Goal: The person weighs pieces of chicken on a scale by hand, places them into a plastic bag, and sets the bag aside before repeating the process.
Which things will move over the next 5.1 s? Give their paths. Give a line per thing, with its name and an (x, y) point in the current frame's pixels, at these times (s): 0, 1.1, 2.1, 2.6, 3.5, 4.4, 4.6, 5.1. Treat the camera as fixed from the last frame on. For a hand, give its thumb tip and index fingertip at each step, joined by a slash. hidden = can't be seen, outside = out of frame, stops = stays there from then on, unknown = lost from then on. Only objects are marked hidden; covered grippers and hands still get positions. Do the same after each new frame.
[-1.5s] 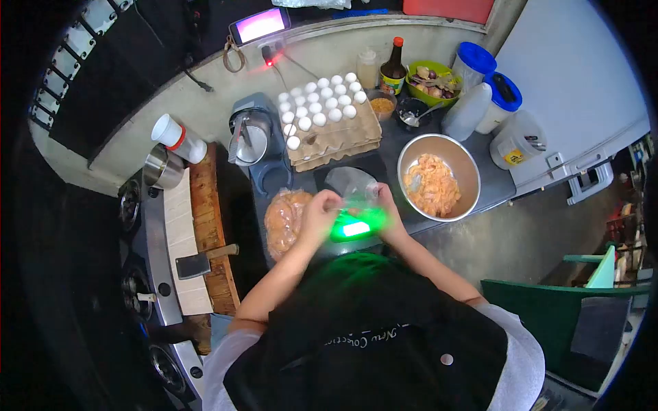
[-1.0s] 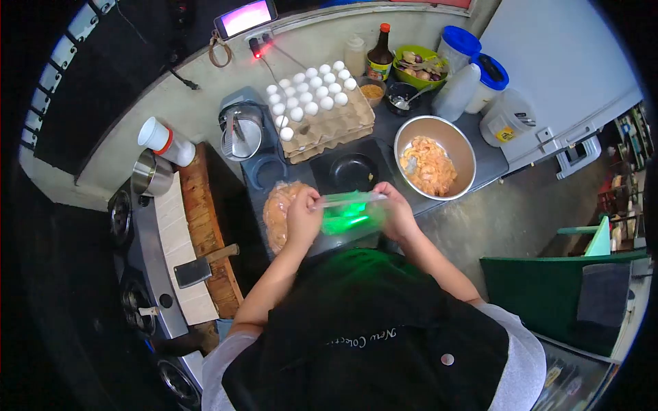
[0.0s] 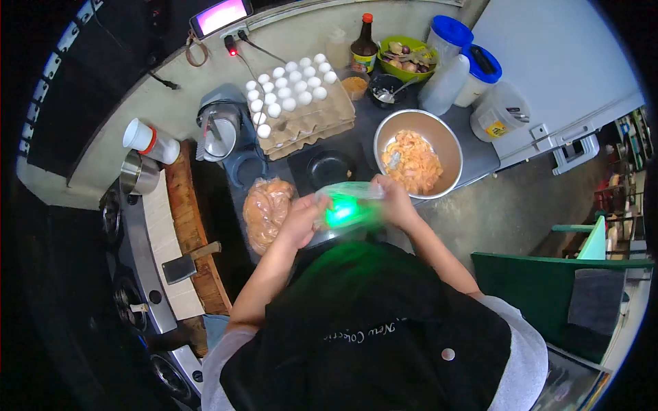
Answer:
clear plastic bag: (350, 206) (352, 202) (313, 207) (287, 212) (308, 205) (319, 212) (305, 223) (385, 253)
long raw chicken strip: hidden hidden (415, 171) (391, 154) (331, 174) stops
raw chicken strip: hidden hidden hidden hidden (416, 159) (415, 148) (362, 164) (338, 183)
left hand: (321, 197)/(328, 191) (322, 204)/(324, 192) (292, 230)/(289, 208) (269, 232)/(265, 213) (286, 227)/(284, 207) (294, 230)/(293, 210) (280, 232)/(281, 214) (382, 294)/(374, 280)
right hand: (367, 200)/(368, 187) (381, 195)/(377, 190) (417, 171)/(415, 170) (391, 153)/(392, 149) (419, 161)/(415, 156) (415, 145)/(416, 143) (366, 160)/(366, 157) (391, 157)/(392, 154)

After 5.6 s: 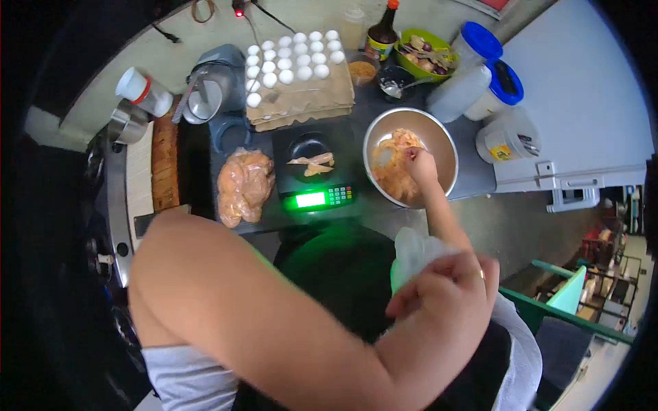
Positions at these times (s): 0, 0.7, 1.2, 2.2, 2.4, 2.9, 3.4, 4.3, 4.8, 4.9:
clear plastic bag: (419, 255) (328, 215) (283, 200) (269, 192) (285, 195) (304, 197) (288, 193) (254, 187) (279, 189) (286, 190)
raw chicken strip: hidden hidden (406, 155) (310, 149) stops
raw chicken strip: hidden hidden hidden hidden hidden (402, 150) (413, 135) (314, 163) stops
left hand: (448, 291)/(452, 255) (296, 232)/(301, 210) (250, 216)/(258, 194) (240, 202)/(248, 184) (254, 205)/(263, 187) (274, 210)/(280, 190) (257, 203)/(263, 184) (227, 200)/(233, 181) (250, 201)/(257, 182) (257, 204)/(263, 184)
right hand: (407, 152)/(406, 152) (388, 152)/(391, 145) (412, 146)/(409, 147) (374, 140)/(370, 135) (401, 149)/(401, 147) (408, 150)/(402, 145) (416, 132)/(414, 126) (376, 147)/(374, 138) (426, 159)/(424, 155) (423, 159)/(421, 154)

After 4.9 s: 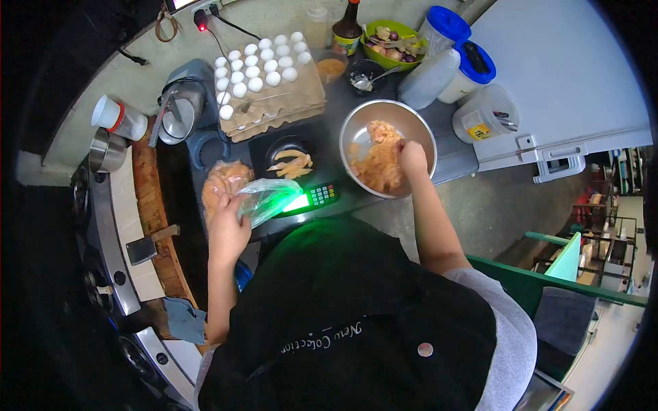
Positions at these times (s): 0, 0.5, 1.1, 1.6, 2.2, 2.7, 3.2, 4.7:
clear plastic bag: (268, 198) (292, 202) (271, 197) (246, 198) (245, 198) (253, 198) (248, 208) (178, 380)
raw chicken strip: hidden hidden (403, 140) (383, 146) (298, 155) (297, 160) hidden hidden
raw chicken strip: hidden hidden hidden hidden hidden hidden (394, 145) (241, 177)
left hand: (242, 215)/(245, 195) (263, 217)/(267, 196) (242, 210)/(246, 191) (221, 211)/(225, 192) (221, 210)/(224, 192) (230, 214)/(231, 196) (227, 226)/(225, 207) outside
right hand: (401, 148)/(398, 143) (392, 144)/(391, 137) (404, 138)/(408, 139) (388, 145)/(388, 143) (317, 147)/(312, 141) (387, 150)/(386, 144) (395, 138)/(397, 136) (407, 142)/(411, 142)

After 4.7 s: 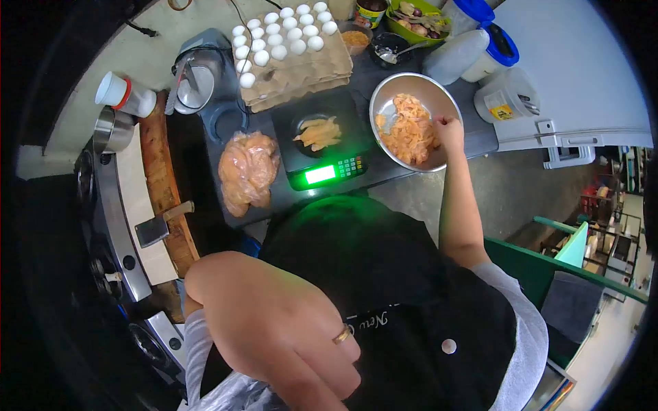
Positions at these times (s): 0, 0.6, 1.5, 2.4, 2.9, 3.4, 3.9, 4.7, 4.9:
clear plastic bag: (239, 396) (378, 406) (247, 408) (265, 183) (300, 179) (293, 152) (290, 145) (222, 142) (198, 145)
raw chicken strip: hidden (416, 116) (383, 114) (318, 132) hidden hidden hidden hidden hidden
left hand: outside (436, 407)/outside (265, 390)/(308, 405) (239, 188)/(236, 170) (273, 185)/(271, 161) (265, 166)/(267, 157) (270, 169)/(261, 147) (209, 172)/(195, 151) (187, 174)/(174, 156)
right hand: (436, 117)/(439, 117) (415, 118)/(415, 117) (388, 104)/(383, 102) (349, 124)/(353, 113) (435, 127)/(435, 126) (383, 139)/(383, 139) (395, 139)/(397, 137) (421, 122)/(417, 119) (415, 124)/(419, 125)

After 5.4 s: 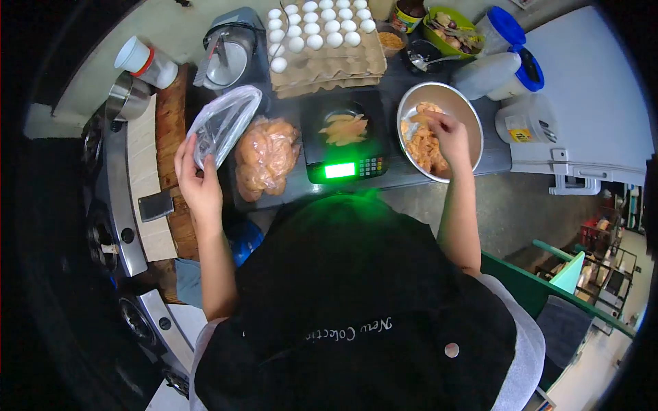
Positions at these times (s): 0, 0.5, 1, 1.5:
clear plastic bag: (223, 125) (241, 130) (257, 133) (306, 129)
raw chicken strip: (421, 119) (337, 122) (346, 126) (346, 126)
left hand: (208, 154)/(195, 132) (223, 159)/(212, 136) (234, 160)/(225, 136) (279, 149)/(276, 123)
right hand: (429, 119)/(427, 112) (341, 116)/(343, 113) (395, 113)/(393, 105) (424, 129)/(424, 124)

